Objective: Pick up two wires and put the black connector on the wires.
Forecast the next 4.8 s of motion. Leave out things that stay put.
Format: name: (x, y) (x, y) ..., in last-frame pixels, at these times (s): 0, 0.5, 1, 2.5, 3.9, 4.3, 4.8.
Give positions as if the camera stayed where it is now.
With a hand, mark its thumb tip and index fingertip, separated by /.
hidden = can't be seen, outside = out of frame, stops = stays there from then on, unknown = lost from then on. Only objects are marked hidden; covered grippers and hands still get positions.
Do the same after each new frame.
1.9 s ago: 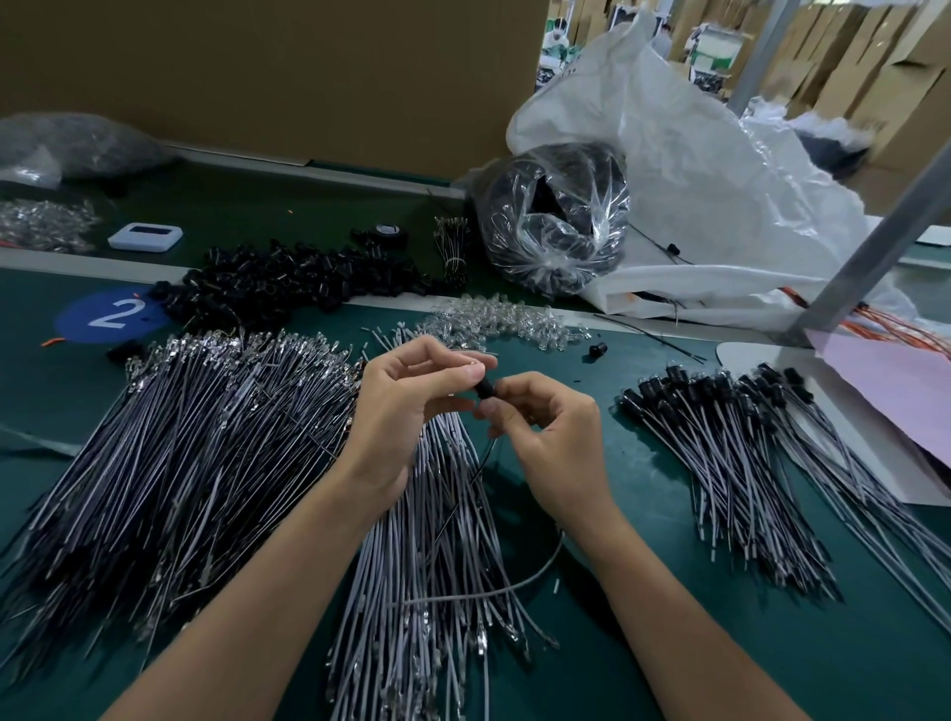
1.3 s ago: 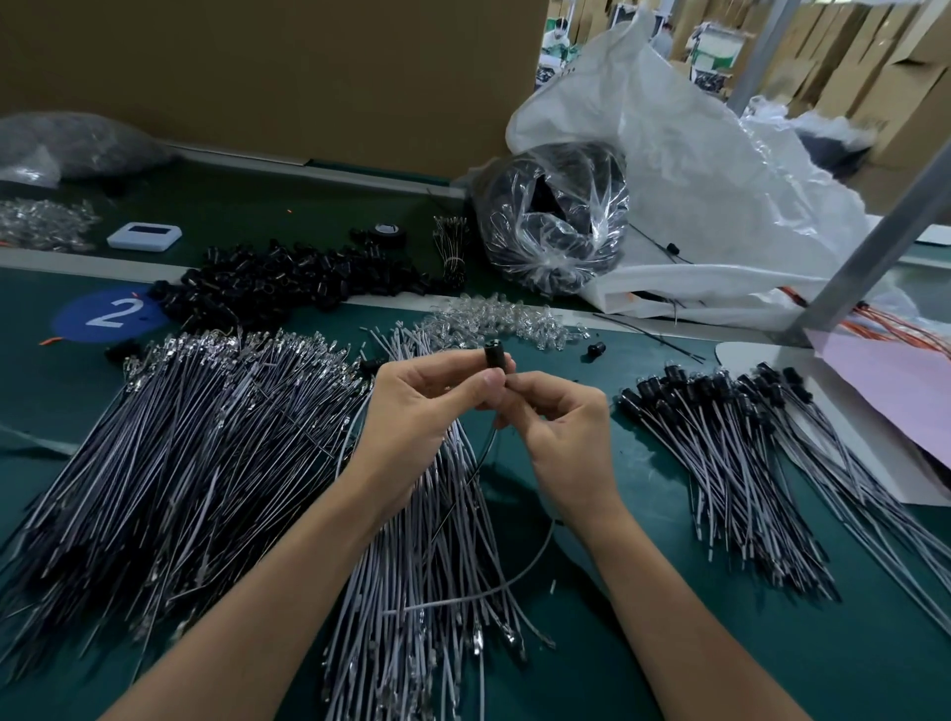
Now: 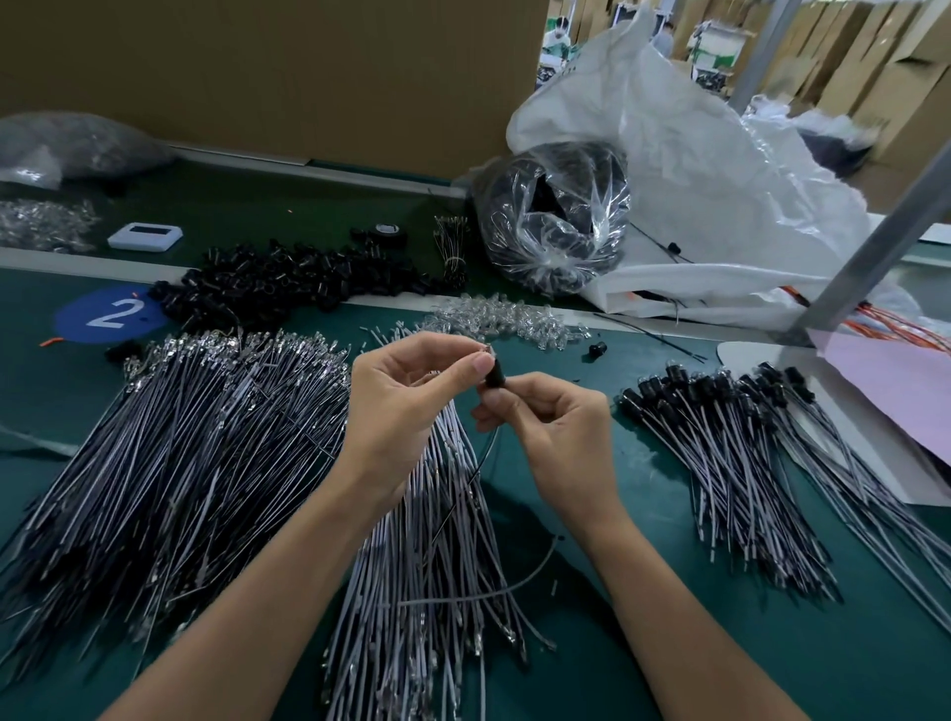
wire pair with black connector: (493, 373) (486, 369) (487, 371) (478, 346) (429, 320) (469, 349) (469, 340)
small clear plastic insert: hidden hidden hidden hidden hidden (559, 332) (530, 308)
left hand: (490, 362)/(488, 352) (479, 356)/(486, 350) (479, 356)/(484, 348) (496, 365)/(495, 335) (426, 336)/(425, 317) (471, 365)/(461, 357) (462, 353)/(463, 340)
right hand: (482, 391)/(481, 387) (485, 391)/(495, 402) (487, 391)/(488, 393) (464, 400)/(463, 405) (581, 348)/(563, 333) (571, 349)/(553, 331) (528, 309)/(527, 306)

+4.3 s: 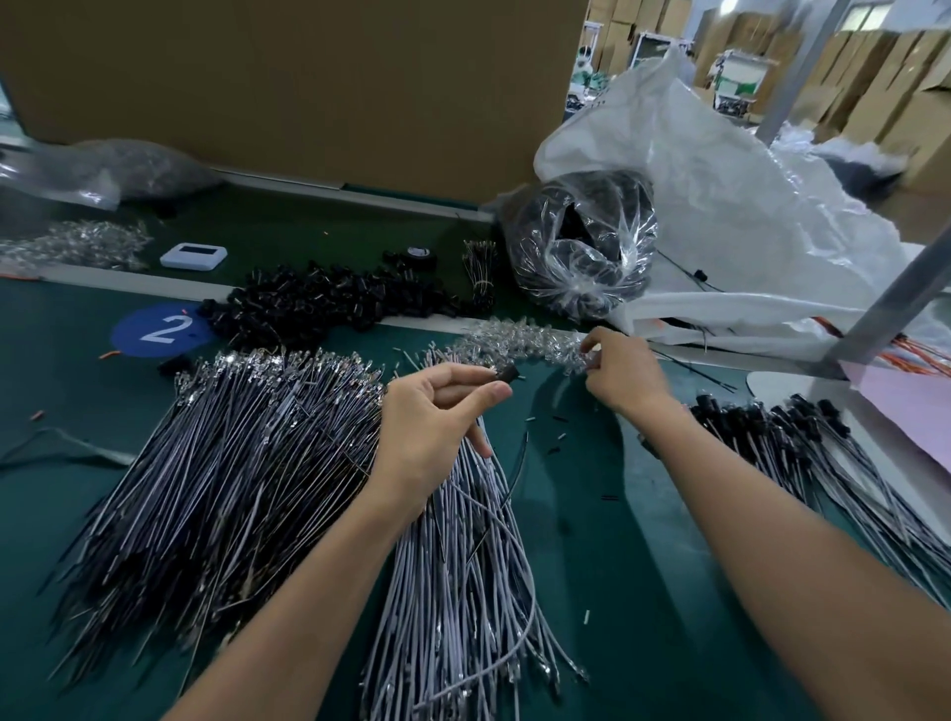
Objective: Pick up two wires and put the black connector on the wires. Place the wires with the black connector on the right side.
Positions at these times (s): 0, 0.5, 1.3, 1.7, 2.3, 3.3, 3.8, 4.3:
wire pair with black connector: (507, 373) (507, 364) (527, 395) (535, 407) (534, 411) outside hidden hidden
small clear plastic insert: (588, 357) (564, 334) (543, 387) (551, 402) hidden hidden hidden hidden
left hand: (509, 389)/(498, 381) (500, 377)/(501, 364) (518, 409)/(522, 382) (522, 419)/(527, 388) (524, 420)/(523, 392) (560, 417)/(575, 398) (427, 334)/(474, 358) (401, 333)/(452, 362)
right hand: (600, 374)/(582, 355) (562, 334)/(561, 331) (542, 385)/(538, 377) (554, 397)/(547, 398) (545, 406)/(538, 406) outside/(911, 220) outside (516, 439)/(566, 487)

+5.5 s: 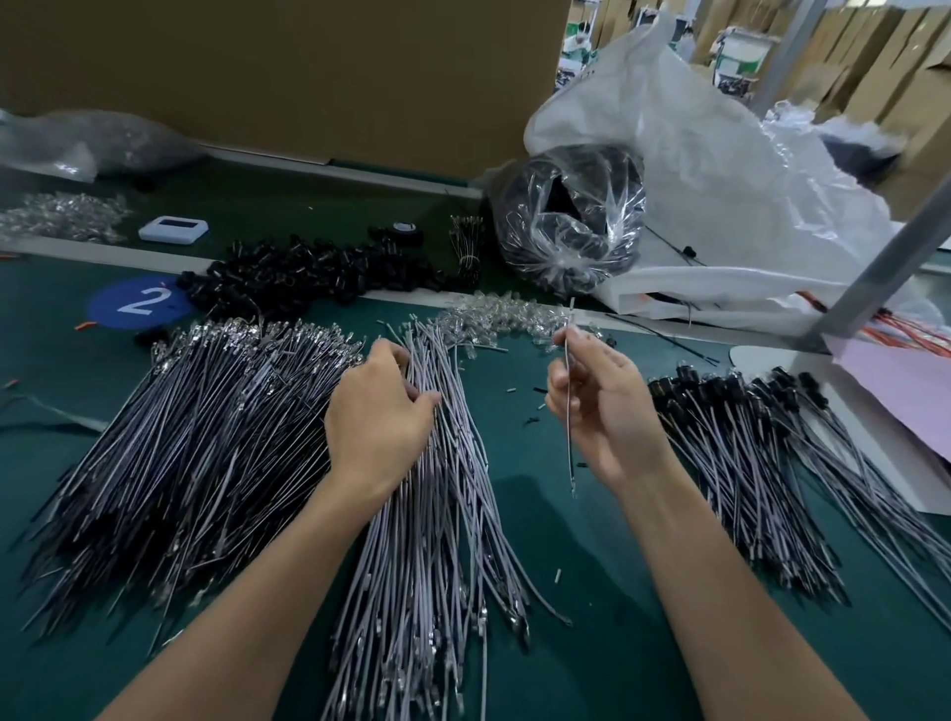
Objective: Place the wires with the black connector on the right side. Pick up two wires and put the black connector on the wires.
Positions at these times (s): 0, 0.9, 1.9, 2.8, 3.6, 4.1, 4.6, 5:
short black wire: (569, 401) (528, 397) (562, 362) hidden (519, 348) (512, 358) (537, 348) (567, 391)
long gray wire: hidden (517, 369) (541, 366) (622, 507) (593, 496) (600, 509) (593, 501) (515, 360)
black connector: hidden hidden hidden hidden (447, 333) (466, 338) (476, 351) (477, 347)
left hand: (439, 381)/(404, 353) (506, 394)/(513, 381) (542, 420)/(560, 377) (367, 326)/(380, 310) (439, 329)/(455, 318) (452, 335)/(460, 326) (463, 347)/(473, 337) (461, 348)/(474, 337)
right hand: (563, 330)/(551, 343) (539, 346)/(528, 350) (592, 308)/(573, 315) (582, 354)/(575, 364) (520, 366)/(522, 376) (512, 373)/(515, 382) (535, 357)/(534, 368) (530, 362)/(532, 368)

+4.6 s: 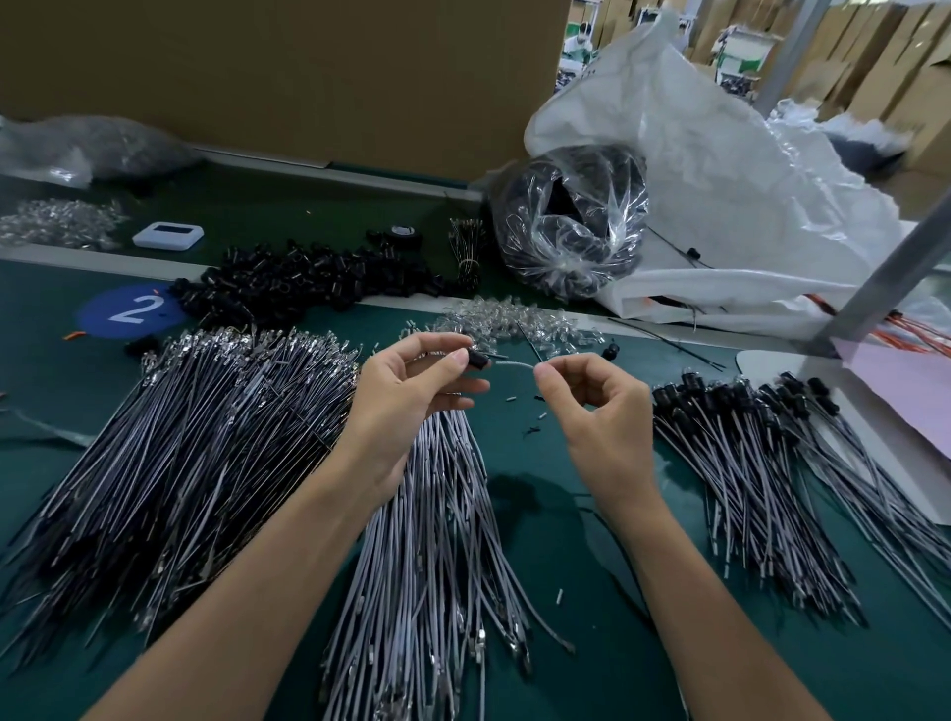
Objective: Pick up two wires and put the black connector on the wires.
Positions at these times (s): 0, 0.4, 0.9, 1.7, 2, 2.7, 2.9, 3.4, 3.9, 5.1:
short black wire: (538, 357) (569, 400) (522, 367) (519, 373) (527, 369) (532, 425) (531, 415) (528, 391) (526, 366) (528, 382)
long gray wire: (597, 516) (516, 369) (512, 372) (519, 377) (524, 378) (496, 365) (492, 357) (499, 358) (474, 374) (485, 357)
black connector: (475, 360) (476, 355) (478, 360) (500, 371) (503, 378) stops
left hand: (462, 356)/(472, 345) (460, 356)/(473, 345) (466, 362)/(470, 347) (487, 373)/(492, 359) (491, 381)/(496, 365) (504, 385)/(507, 361) (499, 391)/(505, 359) (503, 386)/(495, 361) (506, 393)/(502, 365) (500, 394)/(481, 379)
right hand: (536, 366)/(536, 376) (531, 371)/(533, 377) (527, 376)/(530, 375) (525, 381)/(522, 374) (529, 378)/(525, 383) (518, 391)/(526, 388) (513, 390)/(527, 386) (524, 376)/(531, 385) (521, 377)/(536, 382) (528, 382)/(527, 388)

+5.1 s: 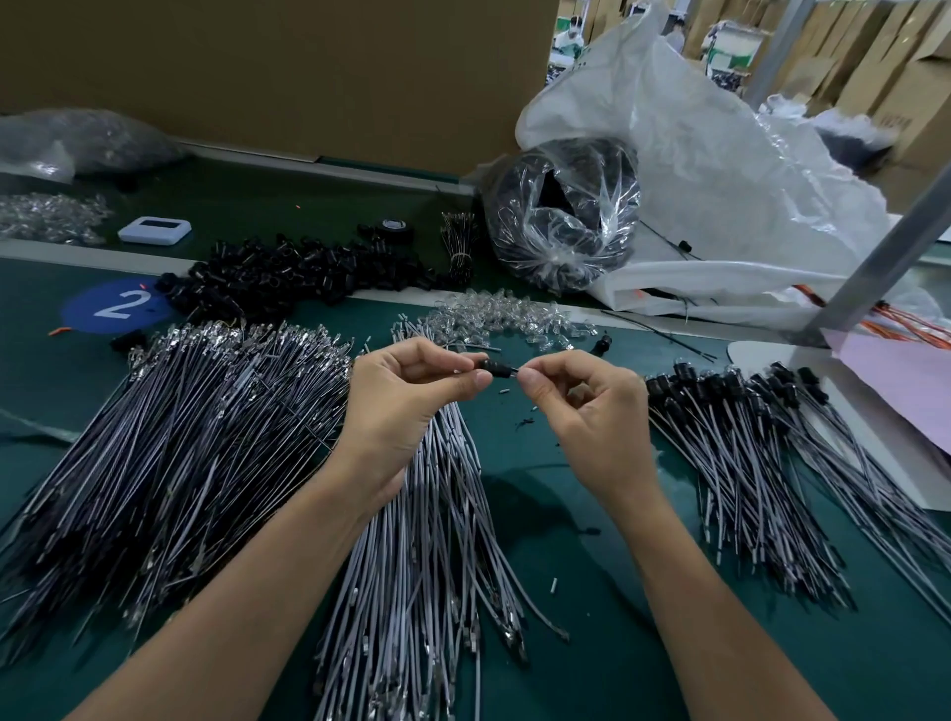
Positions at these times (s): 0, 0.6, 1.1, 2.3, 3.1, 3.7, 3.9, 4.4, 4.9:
short black wire: (519, 373) (516, 377) (520, 384) (457, 342) (495, 406) (528, 459) (503, 486) (529, 470) (522, 474)
long gray wire: (475, 348) (465, 374) (470, 373) (472, 356) (503, 296) (547, 548) (534, 548) (514, 539) (505, 537)
black connector: (498, 369) (498, 374) (501, 382) (545, 368) (704, 295) (511, 365) (499, 380) (491, 373) (490, 378)
left hand: (491, 385)/(472, 370) (491, 386)/(471, 375) (495, 393)/(483, 352) (380, 319)/(381, 320) (228, 283)/(263, 281) (477, 350)/(494, 361) (493, 371)/(511, 378) (493, 353)/(496, 347) (498, 367)/(492, 348)
right hand: (520, 373)/(519, 380) (514, 382)/(513, 381) (505, 389)/(504, 371) (543, 376)/(547, 365) (699, 305)/(676, 291) (498, 380)/(507, 343) (483, 391)/(491, 346) (484, 385)/(480, 416) (475, 393)/(473, 415)

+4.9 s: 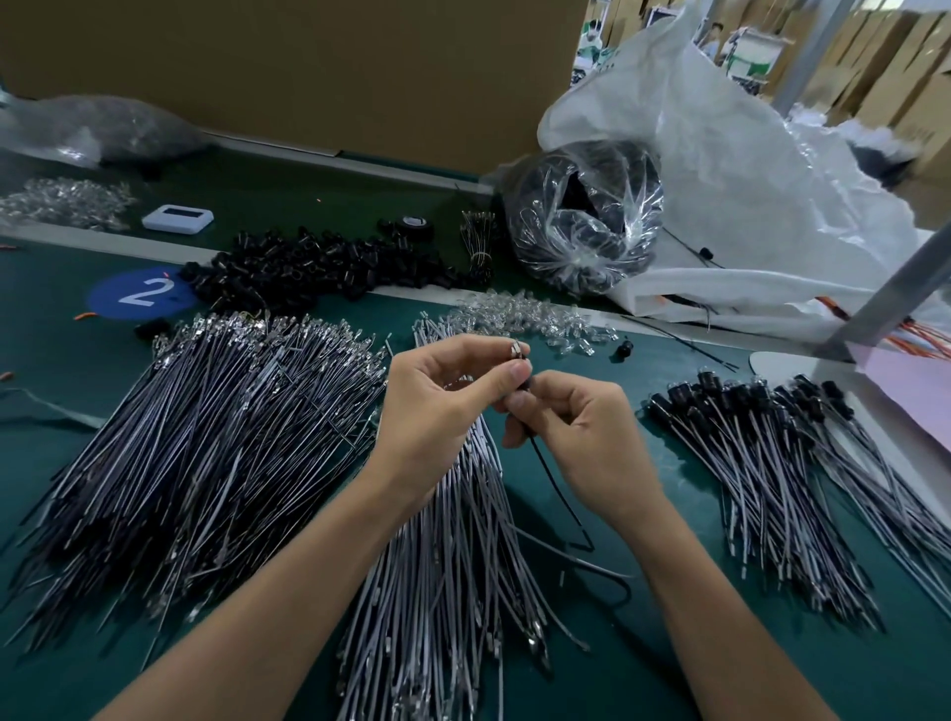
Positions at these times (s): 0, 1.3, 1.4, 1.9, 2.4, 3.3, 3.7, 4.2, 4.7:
short black wire: (553, 479) (528, 477) (527, 471) (536, 472) (537, 474) (548, 472) (534, 465) (533, 459) (521, 458)
long gray wire: (535, 541) (535, 542) (534, 542) (534, 543) (535, 545) (540, 559) stops
black connector: (523, 379) (511, 374) (511, 376) (510, 376) (510, 381) (515, 351) (512, 339) stops
left hand: (534, 368)/(527, 350) (514, 354)/(509, 341) (518, 360)/(509, 347) (515, 355)/(512, 339) (514, 358)/(511, 349) (541, 373)/(547, 355) (534, 362)/(543, 339) (533, 373)/(543, 364) (532, 365)/(538, 358)
right hand: (504, 394)/(502, 416) (506, 403)/(503, 408) (504, 404)/(502, 408) (504, 403)/(502, 409) (500, 400)/(497, 392) (514, 385)/(509, 384) (501, 390)/(496, 390) (507, 394)/(506, 402) (491, 405)/(490, 406)

